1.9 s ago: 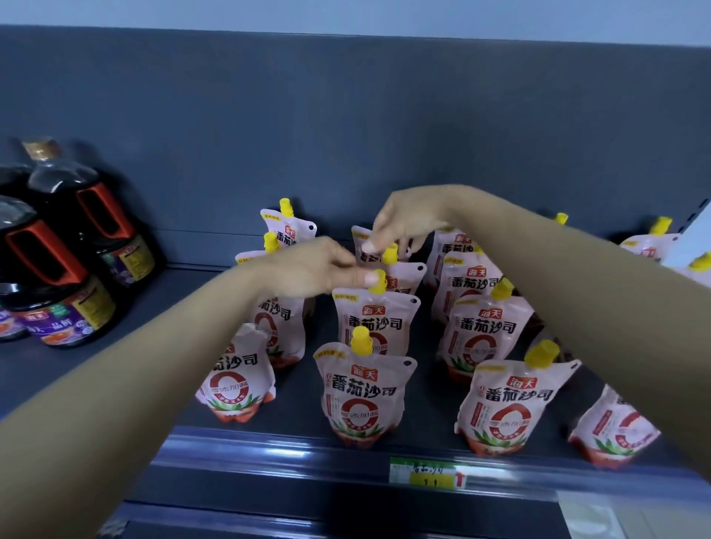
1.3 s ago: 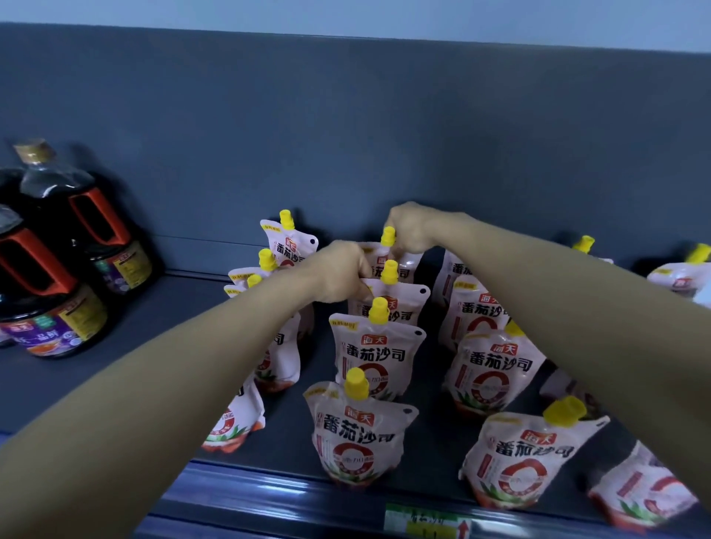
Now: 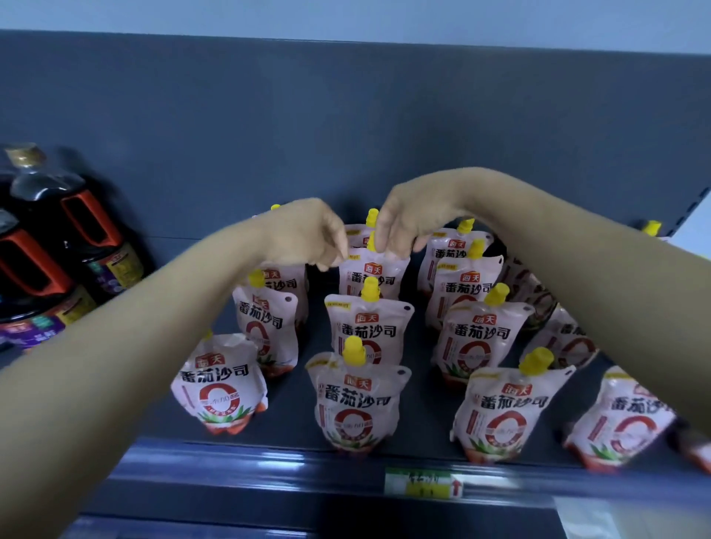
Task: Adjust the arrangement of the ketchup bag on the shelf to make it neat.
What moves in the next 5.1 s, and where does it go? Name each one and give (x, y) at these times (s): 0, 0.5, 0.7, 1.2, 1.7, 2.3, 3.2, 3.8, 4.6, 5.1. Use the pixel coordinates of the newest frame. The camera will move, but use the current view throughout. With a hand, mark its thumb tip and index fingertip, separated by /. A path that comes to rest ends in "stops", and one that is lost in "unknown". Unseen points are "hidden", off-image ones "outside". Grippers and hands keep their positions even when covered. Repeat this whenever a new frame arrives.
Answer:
pink ketchup pouch with yellow cap: (267, 325) (267, 325) (267, 325) (267, 325) (267, 325) (267, 325) (236, 315) (245, 314) (241, 313) (238, 314)
pink ketchup pouch with yellow cap: (280, 278) (280, 278) (280, 278) (280, 278) (280, 278) (280, 278) (280, 278) (279, 272) (266, 266) (264, 265)
left hand: (336, 260)/(348, 260) (355, 365)/(351, 376) (353, 362)/(334, 380) (333, 390)/(338, 381) (330, 389)/(349, 370) (241, 313)/(243, 294) (195, 372)/(196, 378) (228, 297)/(226, 282) (226, 295)/(220, 297) (193, 292)/(215, 293)
right hand: (392, 255)/(381, 254) (361, 305)/(356, 303) (362, 309)/(354, 293) (361, 307)/(355, 292) (360, 308)/(354, 292) (291, 287)/(286, 271) (229, 291)/(244, 292) (272, 262)/(285, 255) (259, 260)/(267, 256) (259, 259)/(268, 259)

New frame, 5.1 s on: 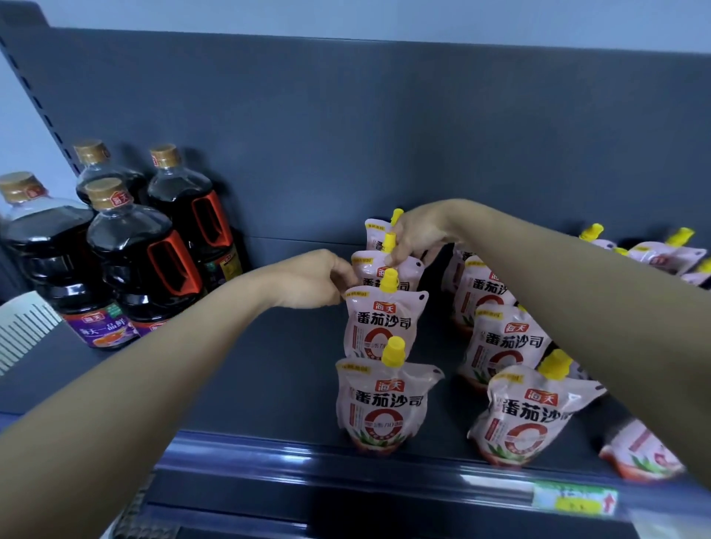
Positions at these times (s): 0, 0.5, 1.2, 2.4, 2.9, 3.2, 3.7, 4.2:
pink ketchup pouch with yellow cap: (381, 321) (381, 324) (381, 324) (381, 324) (384, 320) (383, 322) (399, 323) (399, 323)
left hand: (335, 298)/(358, 300) (377, 264)/(375, 263) (374, 272)/(370, 272) (393, 301)/(390, 295) (371, 305)/(371, 307) (372, 305)/(371, 305) (403, 361)/(396, 341) (390, 379)/(386, 377)
right hand: (387, 265)/(391, 265) (393, 236)/(404, 234) (386, 226)/(386, 225) (413, 268)/(409, 264) (413, 256)/(423, 263) (411, 244)/(416, 249) (413, 270)/(412, 274) (423, 280)/(420, 279)

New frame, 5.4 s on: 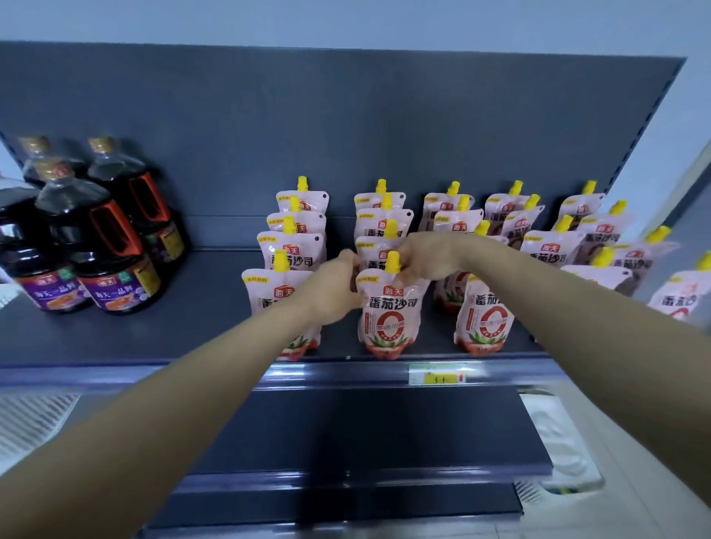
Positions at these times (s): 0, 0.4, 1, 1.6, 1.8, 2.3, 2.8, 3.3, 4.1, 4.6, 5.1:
pink ketchup pouch with yellow cap: (278, 298) (278, 298) (278, 298) (288, 311) stops
pink ketchup pouch with yellow cap: (589, 282) (589, 282) (589, 282) (589, 282) (589, 282) (589, 282) (589, 282) (589, 282) (609, 311) (601, 308) (602, 307)
left hand: (369, 299)/(362, 269) (364, 306)/(369, 300) (359, 299)/(367, 304) (288, 285)/(286, 267) (285, 281)/(285, 264) (364, 262)/(363, 233) (392, 283)/(401, 254) (420, 256)/(425, 226) (501, 278)/(506, 268) (579, 265)/(576, 241) (566, 273)/(565, 278)
right hand: (391, 282)/(401, 283) (395, 282)/(401, 280) (396, 281)/(399, 276) (387, 273)/(412, 271) (388, 273)/(410, 273) (467, 241)/(460, 235) (503, 274)/(493, 274) (497, 269)/(487, 263) (590, 276)/(603, 272) (620, 225)/(598, 219) (574, 240)/(601, 245)

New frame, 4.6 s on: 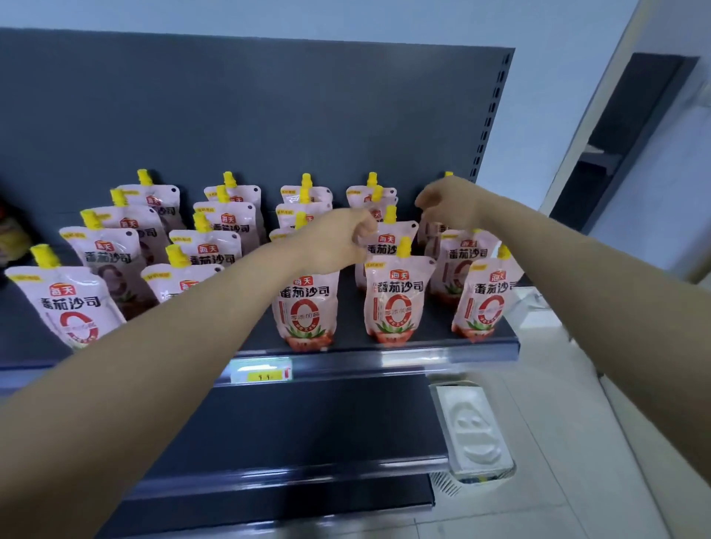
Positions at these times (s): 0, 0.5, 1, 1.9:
left hand: (368, 253)/(374, 229) (375, 263)/(376, 268) (387, 270)/(382, 271) (382, 268)/(383, 268)
right hand: (426, 213)/(416, 208) (405, 230)/(421, 234) (485, 222)/(488, 227) (492, 265)/(490, 256)

